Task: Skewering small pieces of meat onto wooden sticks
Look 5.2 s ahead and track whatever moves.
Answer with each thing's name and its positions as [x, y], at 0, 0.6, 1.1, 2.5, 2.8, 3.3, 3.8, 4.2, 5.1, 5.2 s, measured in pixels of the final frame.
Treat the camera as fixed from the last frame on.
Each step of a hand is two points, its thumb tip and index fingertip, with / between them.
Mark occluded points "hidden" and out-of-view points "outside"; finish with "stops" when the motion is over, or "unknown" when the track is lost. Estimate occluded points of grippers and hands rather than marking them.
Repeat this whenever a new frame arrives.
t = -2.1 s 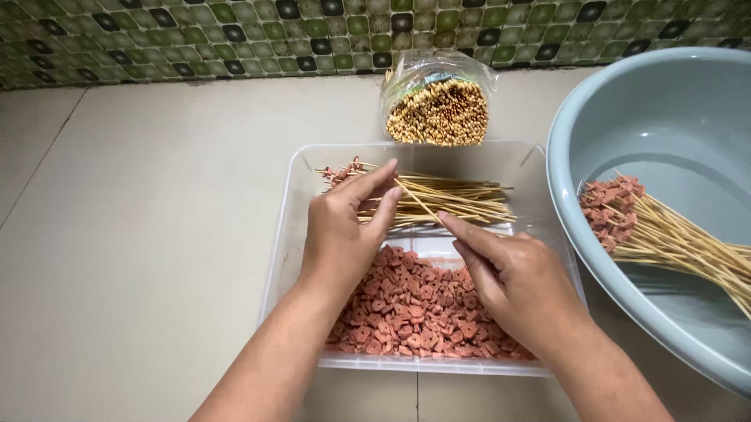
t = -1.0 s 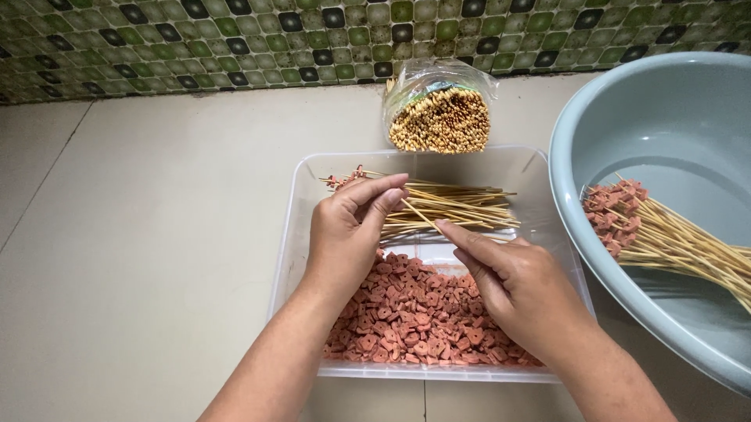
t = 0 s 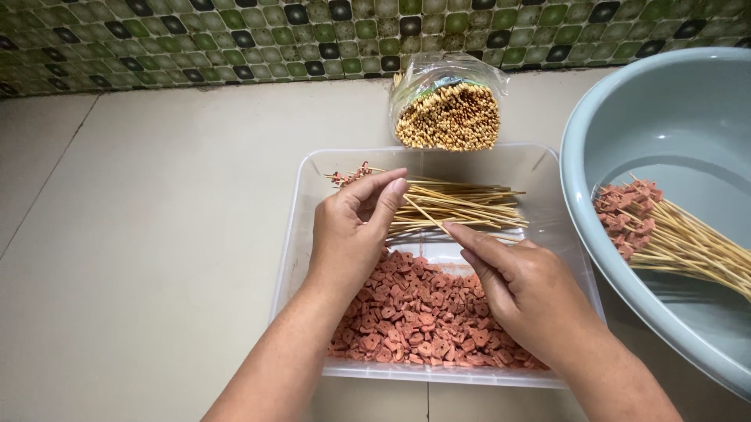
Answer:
wooden skewer: hidden hidden hidden hidden hidden hidden hidden hidden [485, 183] [489, 212]
left hand: [402, 187]/[408, 173] [410, 196]/[406, 168] [398, 185]/[403, 169] [426, 211]/[422, 190] [440, 235]/[439, 221] [402, 189]/[396, 187] [425, 140]/[416, 121] [437, 152]/[433, 135] [542, 237]/[563, 233] [565, 296]/[567, 303]
right hand: [469, 263]/[446, 227] [466, 252]/[460, 235] [477, 248]/[466, 225] [472, 254]/[457, 232] [469, 253]/[456, 233] [477, 244]/[472, 203] [478, 246]/[466, 213] [481, 249]/[464, 223] [529, 238]/[523, 227] [538, 209]/[499, 195]

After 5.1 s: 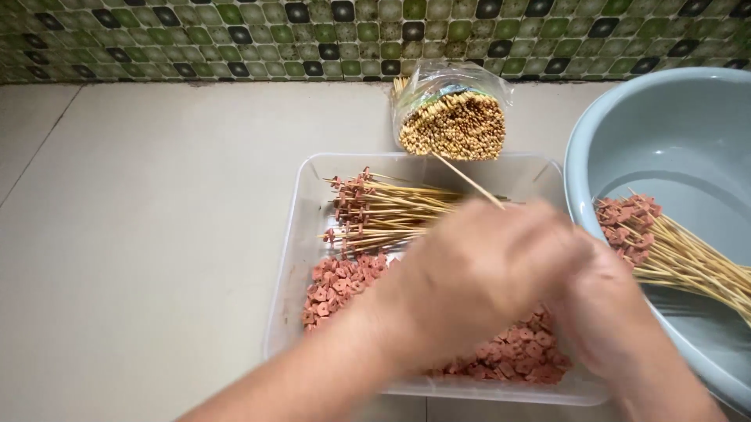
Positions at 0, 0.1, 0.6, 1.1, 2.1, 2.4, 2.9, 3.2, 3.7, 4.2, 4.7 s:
wooden skewer: [493, 199] [495, 229] [498, 203] [488, 212] [433, 235] [435, 235] [434, 234] [433, 233] [433, 232] [437, 235] [441, 231]
left hand: [553, 258]/[573, 254] [573, 319]/[576, 326] [519, 378]/[523, 335] [465, 372]/[477, 372] [383, 191]/[375, 175] [369, 185]/[363, 174] [369, 186]/[365, 179] [369, 186]/[368, 179] [370, 185]/[361, 176] [370, 190]/[376, 184] [375, 189]/[377, 180]
right hand: [530, 253]/[524, 242] [540, 224]/[499, 207] [495, 251]/[482, 223] [494, 250]/[479, 226] [477, 278]/[442, 237] [479, 278]/[445, 236] [477, 277]/[448, 239] [479, 276]/[452, 243] [481, 277]/[453, 246] [482, 278]/[456, 247] [480, 272]/[458, 238]

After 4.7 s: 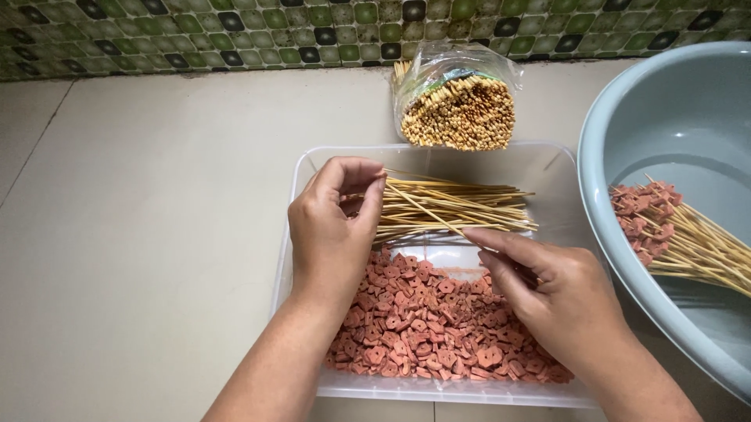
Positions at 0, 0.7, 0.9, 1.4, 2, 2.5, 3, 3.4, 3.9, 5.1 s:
wooden skewer: [449, 226] [450, 226] [451, 228] [458, 241] [452, 226] hidden hidden hidden hidden hidden
left hand: [379, 183]/[381, 173] [386, 187]/[390, 162] [387, 188]/[392, 164] [414, 204]/[416, 179] [411, 220]/[423, 212] [387, 192]/[385, 182] [432, 130]/[424, 115] [450, 149]/[426, 135] [417, 138]/[423, 145] [628, 364]/[607, 370]
right hand: [491, 267]/[468, 233] [494, 266]/[473, 236] [493, 265]/[476, 234] [497, 271]/[463, 243] [491, 255]/[481, 216] [491, 258]/[477, 214] [494, 259]/[475, 223] [491, 262]/[469, 233] [492, 263]/[470, 237] [571, 210]/[505, 206]

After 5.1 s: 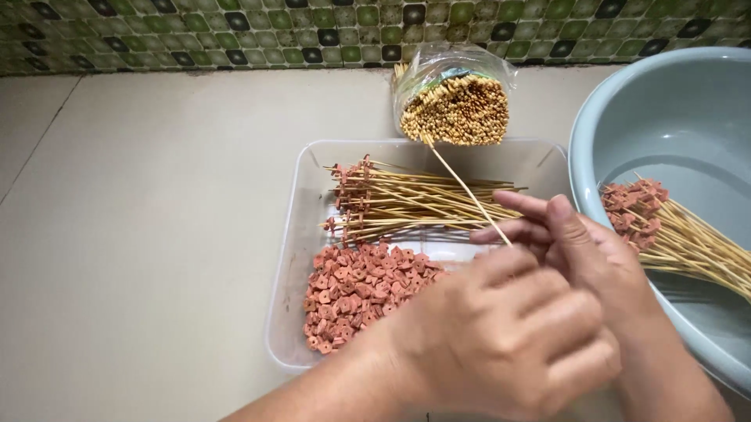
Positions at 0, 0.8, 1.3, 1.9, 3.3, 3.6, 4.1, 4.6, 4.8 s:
wooden skewer: [498, 229] [497, 202] [494, 204] [493, 208] [438, 223] [444, 221] [453, 219] [451, 226] [447, 225]
left hand: [599, 331]/[582, 342] [475, 346]/[485, 348] [492, 360]/[495, 347] [453, 335]/[480, 353] [371, 166]/[357, 149] [381, 173]/[377, 135] [413, 188]/[406, 160] [400, 176]/[406, 163] [393, 167]/[396, 157]
right hand: [555, 201]/[494, 199] [509, 227]/[483, 207] [506, 228]/[483, 209] [507, 231]/[482, 212] [481, 261]/[448, 228] [484, 258]/[452, 225] [487, 253]/[456, 221] [481, 259]/[448, 226] [480, 258]/[448, 225]

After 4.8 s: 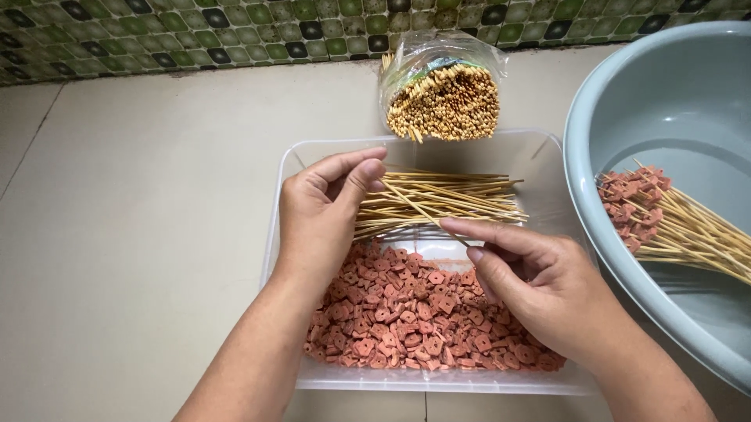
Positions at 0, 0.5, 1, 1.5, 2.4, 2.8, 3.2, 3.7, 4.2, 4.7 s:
wooden skewer: hidden hidden hidden hidden [448, 176] [478, 212] [469, 216] [455, 223] [438, 230] [429, 237]
left hand: [380, 165]/[384, 154] [386, 170]/[386, 147] [413, 219]/[416, 203] [376, 175]/[373, 170] [511, 201]/[488, 218] [509, 363]/[522, 338] [483, 373]/[487, 345] [493, 367]/[483, 338] [480, 363]/[467, 338] [469, 352]/[475, 325]
right hand: [475, 258]/[440, 223] [479, 255]/[445, 222] [470, 261]/[451, 232] [493, 237]/[473, 199] [505, 217]/[479, 207] [489, 241]/[475, 228] [495, 244]/[478, 221] [493, 251]/[465, 238] [482, 262]/[456, 237] [477, 269]/[450, 245]

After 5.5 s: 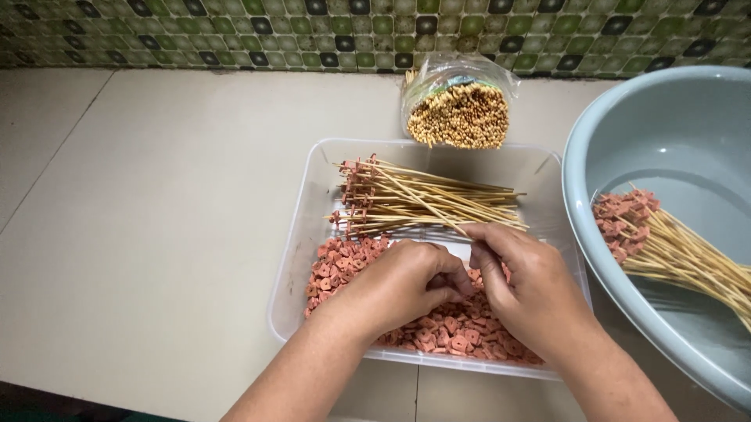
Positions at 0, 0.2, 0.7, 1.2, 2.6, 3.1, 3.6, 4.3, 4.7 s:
left hand: [452, 297]/[468, 294] [459, 307]/[471, 293] [475, 325]/[477, 314] [476, 352]/[462, 318] [473, 350]/[476, 325] [481, 342]/[483, 339] [468, 312]/[464, 312] [468, 344]/[450, 293] [432, 339]/[440, 326]

